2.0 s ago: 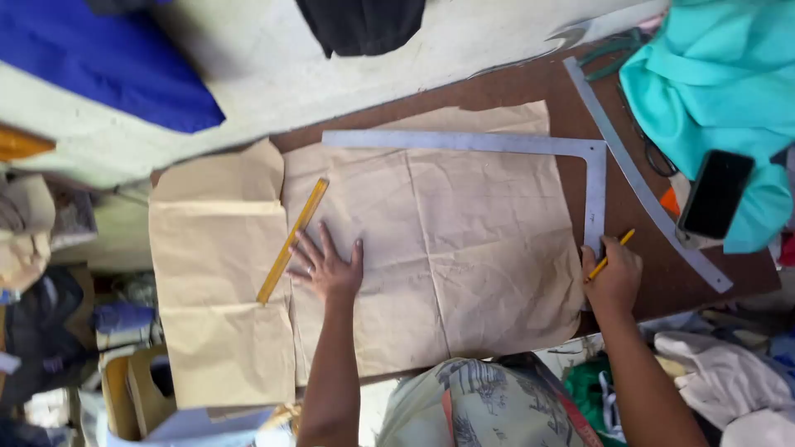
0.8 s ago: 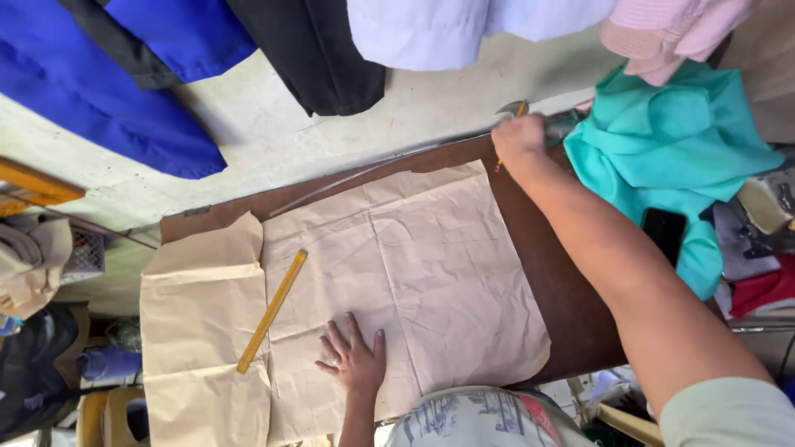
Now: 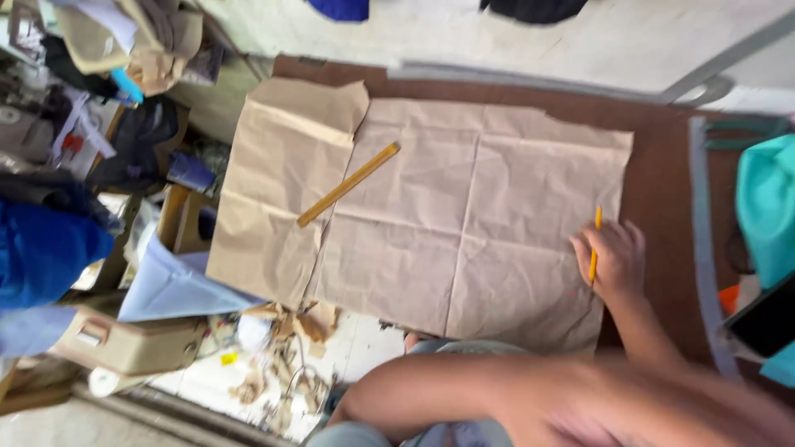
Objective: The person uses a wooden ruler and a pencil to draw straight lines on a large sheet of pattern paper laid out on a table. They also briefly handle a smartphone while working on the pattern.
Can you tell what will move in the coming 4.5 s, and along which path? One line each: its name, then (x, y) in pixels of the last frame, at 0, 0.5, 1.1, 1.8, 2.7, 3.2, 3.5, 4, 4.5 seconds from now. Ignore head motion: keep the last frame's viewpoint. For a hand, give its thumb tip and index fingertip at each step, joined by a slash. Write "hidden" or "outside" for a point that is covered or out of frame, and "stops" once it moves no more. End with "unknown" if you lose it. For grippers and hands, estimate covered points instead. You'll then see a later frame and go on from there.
yellow pencil: (595, 246) (699, 343) (791, 348) (767, 358) (770, 318) (749, 311) stops
black smartphone: (764, 318) (764, 318) (787, 307) (779, 307) (656, 285) (658, 285) (779, 359) (748, 357) (736, 360)
left hand: (563, 314)/(589, 293) (656, 376)/(684, 366) (578, 324)/(582, 306) (498, 265)/(491, 221) (491, 268)/(487, 226) (493, 246)/(485, 217) (493, 241)/(486, 213) stops
right hand: (576, 239)/(584, 238) (684, 324)/(701, 314) (727, 307)/(791, 338) (720, 327)/(790, 318) (747, 346)/(773, 286) (622, 293)/(676, 296) outside/(772, 317) (780, 370)/(753, 323) outside/(760, 349)

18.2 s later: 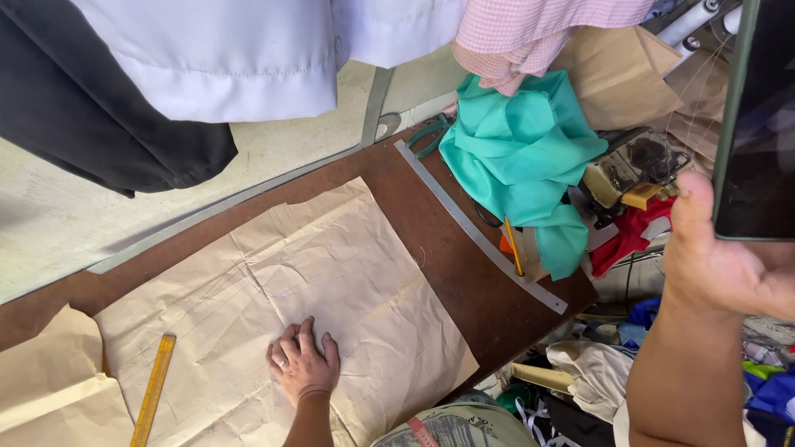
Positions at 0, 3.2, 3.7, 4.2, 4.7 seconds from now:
black smartphone: hidden hidden hidden (709, 146) (554, 245)
left hand: (327, 338)/(308, 320) (325, 339)/(306, 322) (326, 339)/(305, 321) (336, 335)/(300, 310) (349, 338)/(316, 310)

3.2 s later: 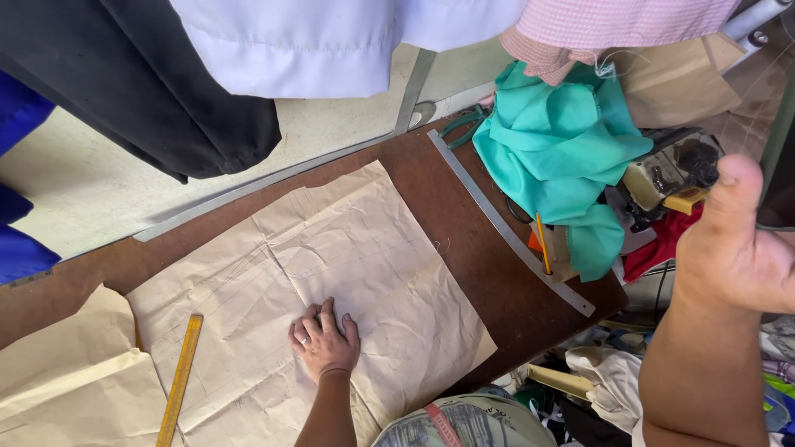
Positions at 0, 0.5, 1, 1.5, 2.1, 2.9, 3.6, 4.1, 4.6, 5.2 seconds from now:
yellow pencil: (544, 243) (544, 243) (544, 243) (544, 243) (544, 243) (550, 249) (442, 365) (446, 334) (450, 333) (452, 330)
black smartphone: hidden hidden (763, 138) (583, 239) (572, 226) (577, 237) stops
wooden ruler: (180, 382) (180, 382) (180, 382) (180, 382) (180, 382) (180, 382) (180, 382) (160, 376) (179, 379) (256, 378)
left hand: (346, 318)/(329, 300) (347, 319)/(328, 299) (356, 316)/(324, 288) (369, 320)/(339, 289) outside/(655, 437) (314, 393)/(261, 377) (217, 367)/(170, 351) (212, 363)/(177, 346) (192, 371)/(183, 356) (279, 370)/(278, 351)

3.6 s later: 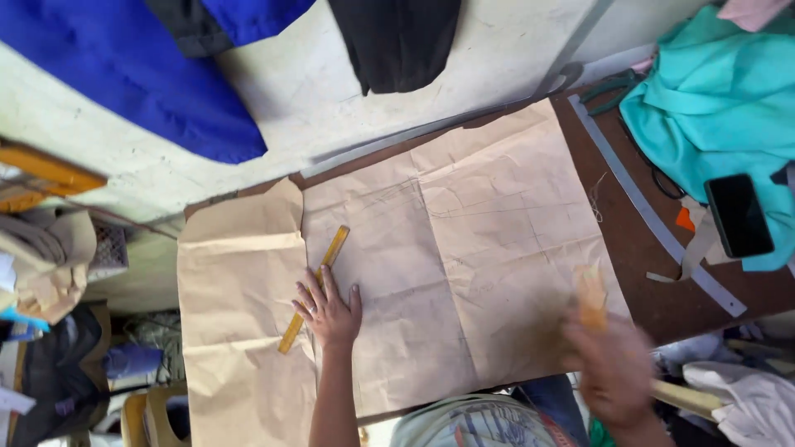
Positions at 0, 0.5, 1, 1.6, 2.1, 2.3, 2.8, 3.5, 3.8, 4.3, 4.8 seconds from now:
yellow pencil: (590, 302) (567, 298) (571, 299) (574, 296) (607, 293) (618, 292) (629, 300) (574, 245) (560, 232) stops
wooden ruler: (313, 289) (311, 287) (322, 295) (386, 304) (397, 307) (448, 318) (519, 299) (543, 266) (551, 263) stops
left hand: (355, 289)/(322, 267) (348, 286)/(323, 267) (331, 291)/(325, 277) (404, 302)/(404, 285) (417, 303)/(415, 287) (470, 322)/(471, 308) (516, 286)/(517, 255) (548, 299)/(533, 239) (557, 296)/(536, 233) stops
right hand: (570, 351)/(566, 328) (551, 320)/(554, 299) (557, 322)/(558, 302) (558, 323)/(559, 299) (579, 321)/(593, 290) (586, 314)/(606, 286) (615, 306)/(613, 297) (575, 248)/(573, 238) (561, 236)/(560, 225) stops

